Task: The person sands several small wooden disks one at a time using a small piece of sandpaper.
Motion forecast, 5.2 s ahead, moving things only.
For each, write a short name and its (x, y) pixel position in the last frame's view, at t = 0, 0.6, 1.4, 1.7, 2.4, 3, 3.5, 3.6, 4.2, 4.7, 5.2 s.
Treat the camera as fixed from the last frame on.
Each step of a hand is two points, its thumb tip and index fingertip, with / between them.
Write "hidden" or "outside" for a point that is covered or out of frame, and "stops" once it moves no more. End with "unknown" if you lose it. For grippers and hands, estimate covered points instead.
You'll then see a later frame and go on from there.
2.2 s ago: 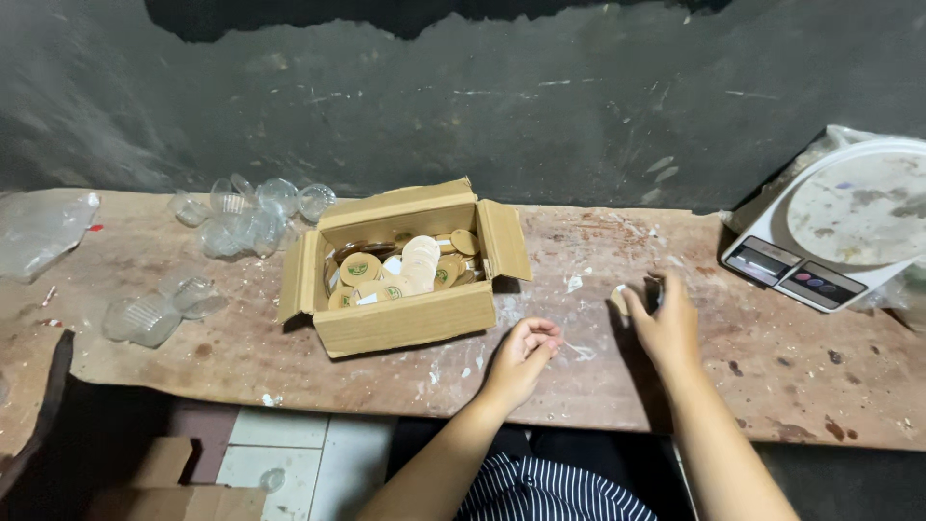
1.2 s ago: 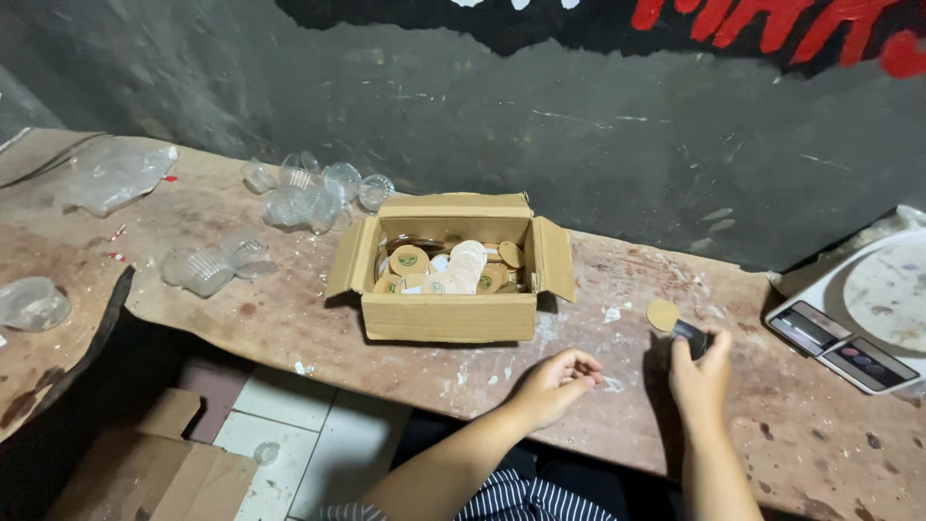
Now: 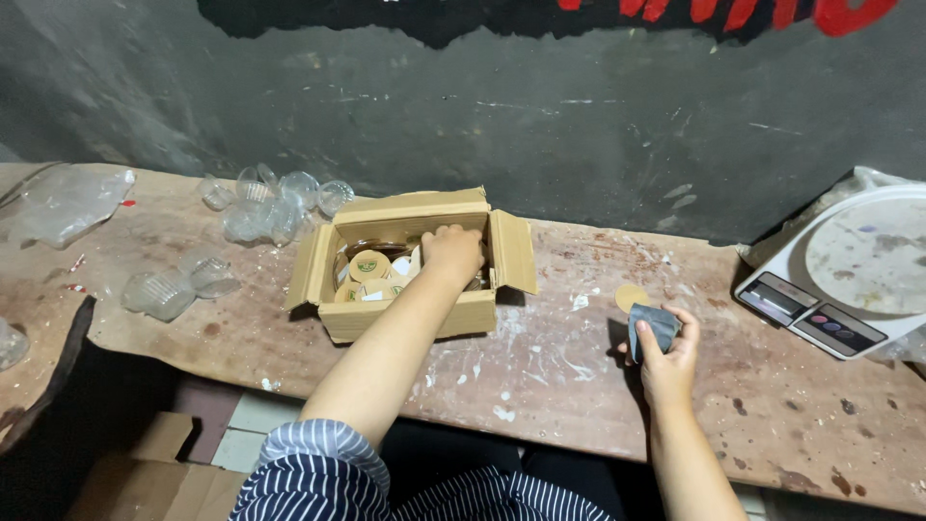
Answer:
folded grey sandpaper: (651, 329) (648, 330) (600, 353) (598, 355) (598, 354) (572, 359) (588, 361) (599, 354) (610, 345) stops
small wooden disk: hidden (520, 257) hidden hidden (558, 331) (552, 332) (561, 332) (564, 334) stops
left hand: (478, 258)/(475, 244) (512, 263)/(520, 261) (584, 341)/(586, 334) (574, 336)/(579, 332) (570, 341)/(563, 311) (564, 330)/(561, 302) (570, 334)/(561, 313) (570, 337)/(565, 314) (573, 339)/(561, 316) (572, 338)/(559, 317) (570, 337)/(572, 324)
right hand: (640, 323)/(667, 308) (639, 324)/(661, 316) (605, 350)/(591, 339) (604, 364)/(591, 344) (592, 353)/(589, 343) (582, 360)/(570, 341) (594, 356)/(581, 340) (595, 351)/(602, 340) (599, 338)/(601, 339) (598, 343)/(599, 344) (598, 346)/(633, 329)

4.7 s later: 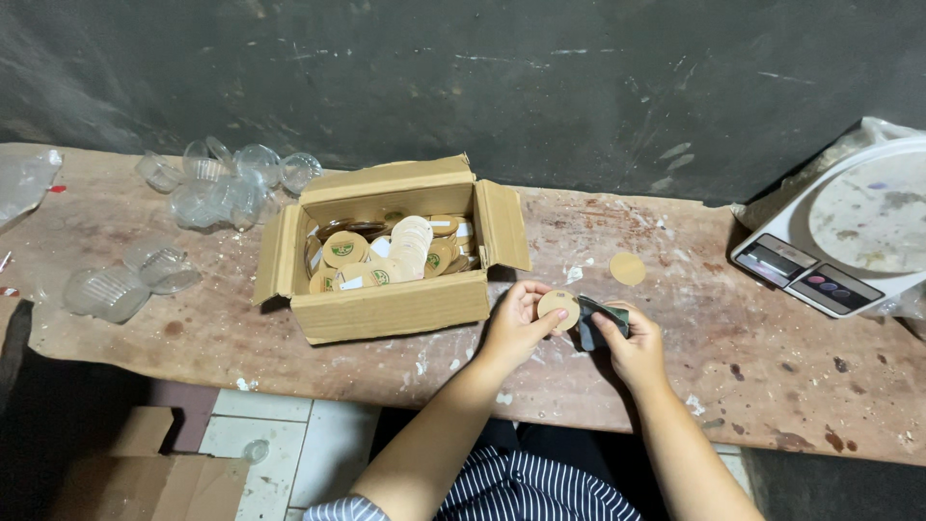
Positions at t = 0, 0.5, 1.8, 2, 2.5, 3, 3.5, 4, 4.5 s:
folded grey sandpaper: (600, 320) (598, 317) (589, 318) (593, 317) (585, 319) (581, 317) (581, 323) (618, 309) (593, 310)
left hand: (566, 312)/(550, 290) (564, 313)/(565, 299) (565, 313)/(562, 309) (569, 317)/(568, 310) (558, 309)/(538, 281) (560, 302)/(551, 290) stops
right hand: (592, 316)/(593, 317) (592, 319)/(627, 300) (577, 324)/(580, 309) (575, 323)/(580, 323) (588, 325)/(582, 332) (587, 330)/(568, 317) (586, 335)/(569, 324) (611, 305)/(611, 314) (579, 317)/(608, 285)

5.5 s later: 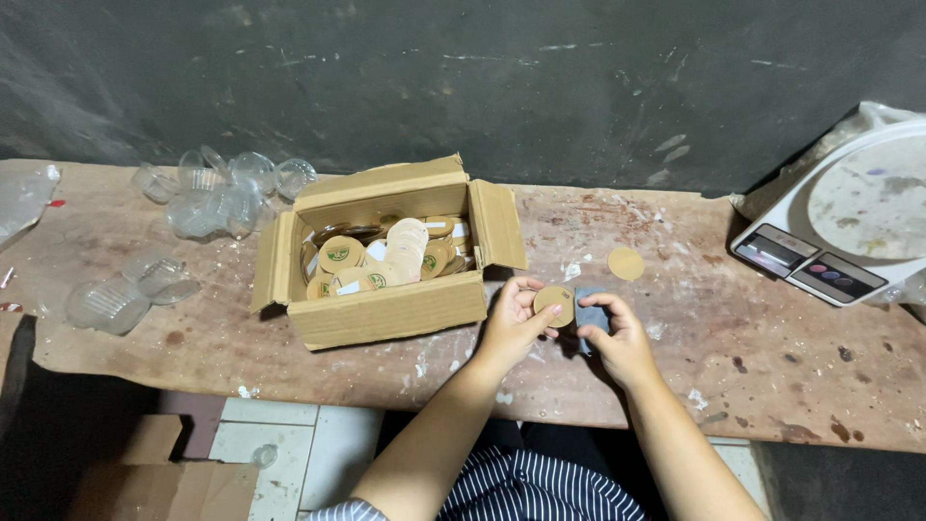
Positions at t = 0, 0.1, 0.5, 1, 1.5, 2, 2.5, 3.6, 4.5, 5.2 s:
right hand: (575, 331)/(582, 303) (568, 332)/(583, 302) (574, 320)/(571, 302) (579, 320)/(569, 305) (566, 330)/(570, 309) (565, 334)/(555, 320) (574, 329)/(563, 314) (574, 328)/(565, 313) (575, 332)/(565, 317) (587, 317)/(581, 304)

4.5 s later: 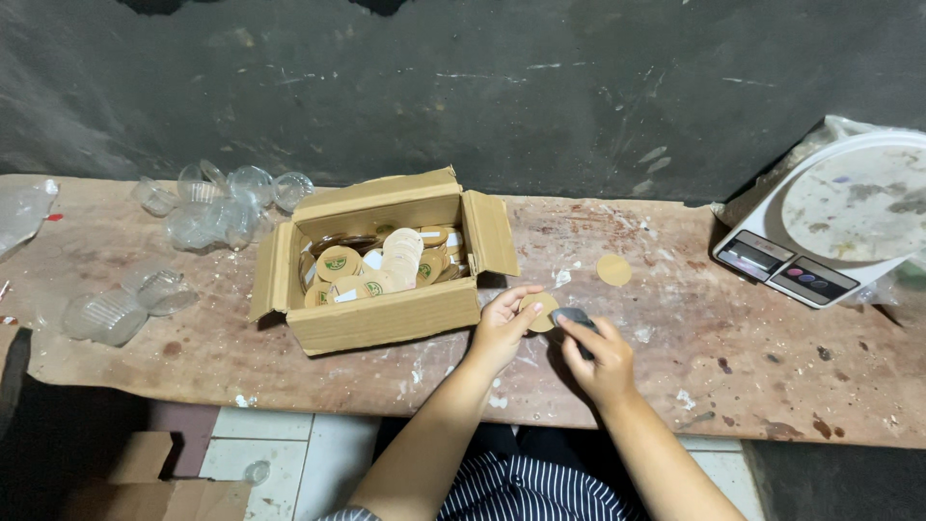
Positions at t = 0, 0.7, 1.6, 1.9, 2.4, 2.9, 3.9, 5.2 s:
right hand: (567, 336)/(557, 321) (578, 321)/(572, 309) (565, 329)/(556, 317) (556, 338)/(546, 327) (565, 328)/(554, 314) stops

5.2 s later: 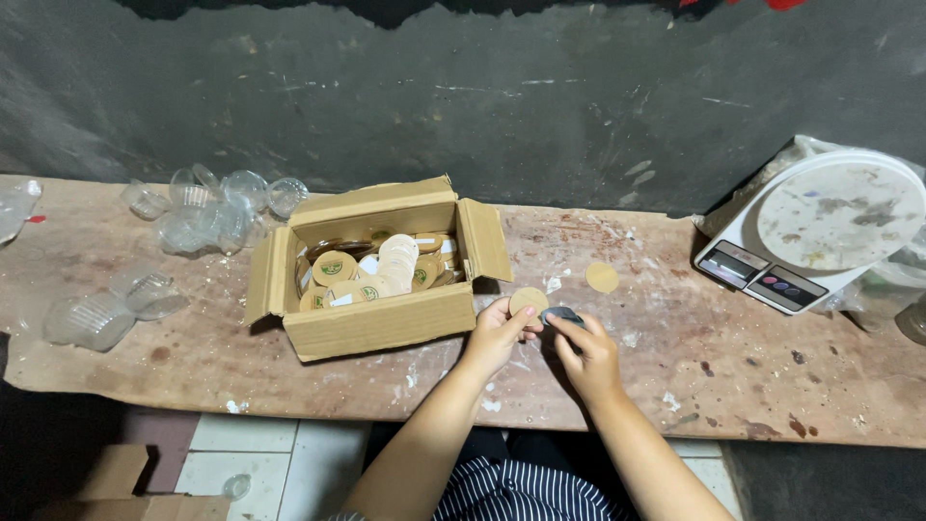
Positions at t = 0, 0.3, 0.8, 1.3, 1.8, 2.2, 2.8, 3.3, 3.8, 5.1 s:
folded grey sandpaper: (561, 317) (582, 307) (560, 319) (561, 322) (575, 315) (569, 320) (574, 312) (563, 322) stops
small wooden disk: (528, 305) (533, 307) (533, 311) (529, 315) (535, 320) (535, 319) (545, 334) (535, 315) (535, 320) (531, 324)
left hand: (533, 307)/(533, 307) (538, 310)/(536, 309) (538, 311)/(539, 313) (536, 317)/(536, 315) (539, 324)/(542, 315) (540, 321)/(543, 320) (552, 338)/(556, 334) (540, 316)/(539, 317) stops
right hand: (557, 334)/(545, 318) (574, 322)/(567, 306) (556, 332)/(546, 318) (554, 333)/(546, 322) (564, 327)/(557, 316) (561, 330)/(554, 321) (568, 323)/(560, 314) (557, 332)/(549, 323) stops

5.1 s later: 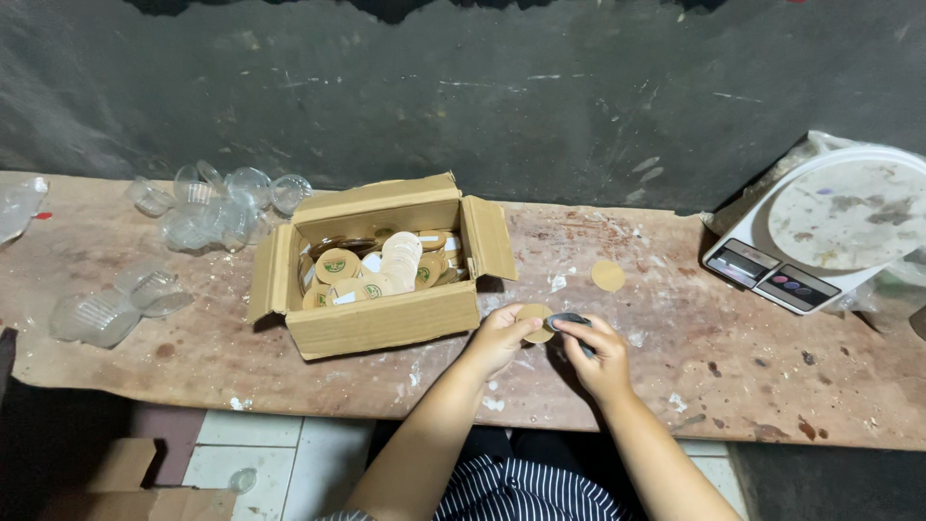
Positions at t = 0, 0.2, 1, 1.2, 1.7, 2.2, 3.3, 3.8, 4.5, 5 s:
folded grey sandpaper: (567, 323) (579, 316) (577, 316) (577, 309) (575, 311) (588, 308) (585, 316) (585, 322) (580, 311) (572, 319)
left hand: (542, 320)/(545, 313) (546, 329)/(550, 318) (544, 312)/(537, 313) (548, 322)/(540, 320) (548, 321)/(543, 317) (555, 337)/(550, 330) (557, 347)/(553, 335) (557, 348)/(555, 335) (545, 331)/(543, 306) (549, 343)/(546, 295)
right hand: (563, 332)/(553, 324) (572, 325)/(564, 315) (568, 331)/(558, 315) (572, 324)/(565, 311) (568, 324)/(559, 314) (578, 319)/(572, 308) (578, 325)/(568, 317) (576, 329)/(568, 322) (573, 324)/(565, 313) (563, 328)/(555, 319)

